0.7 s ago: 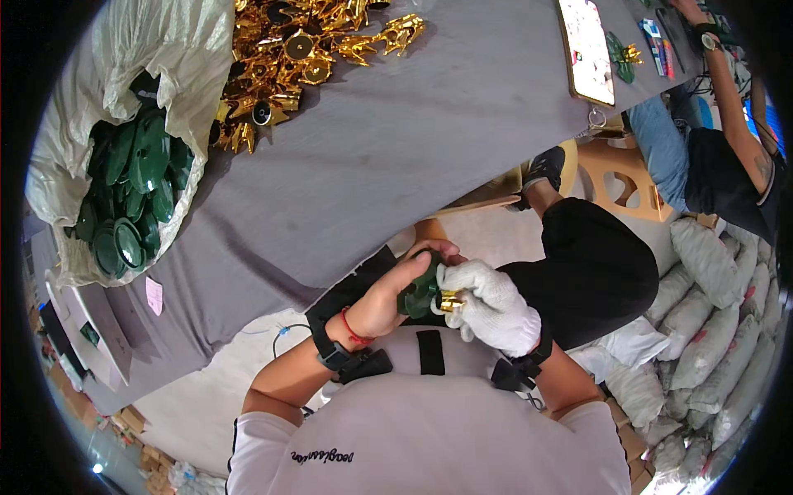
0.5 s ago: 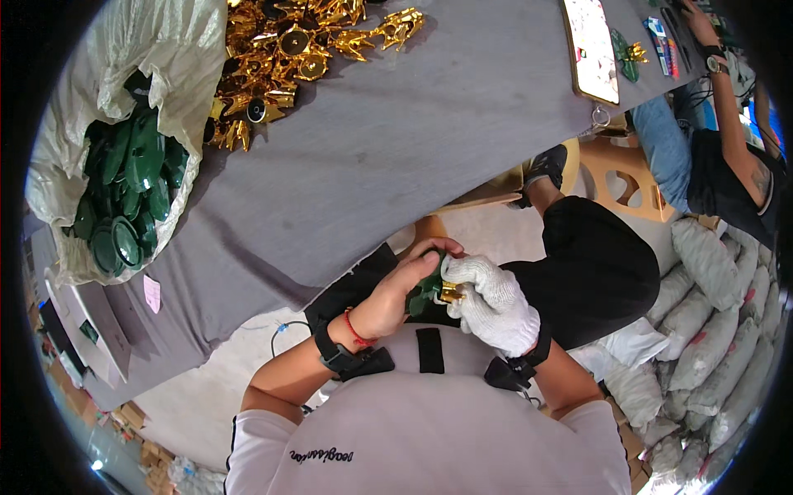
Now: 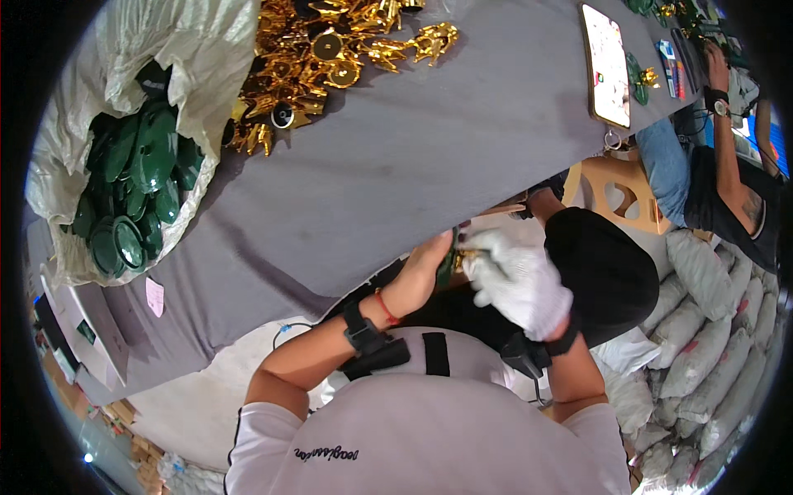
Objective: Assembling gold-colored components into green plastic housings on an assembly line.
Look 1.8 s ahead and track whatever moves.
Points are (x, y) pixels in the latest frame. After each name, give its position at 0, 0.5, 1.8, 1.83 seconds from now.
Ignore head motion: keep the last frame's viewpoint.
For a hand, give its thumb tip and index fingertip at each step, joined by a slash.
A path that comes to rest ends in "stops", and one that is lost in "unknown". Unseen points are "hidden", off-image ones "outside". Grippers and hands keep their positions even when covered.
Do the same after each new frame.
green plastic housing: (446, 264) (425, 286) (458, 283) (454, 281)
gold-colored component: (435, 41) (480, 76) (462, 306) (465, 302)
left hand: (443, 230)/(461, 228) (430, 240)/(457, 238) (465, 296)/(483, 252) (465, 289)/(481, 250)
right hand: (474, 260)/(472, 255) (475, 87)/(475, 50) (464, 304)/(456, 295) (467, 303)/(457, 292)

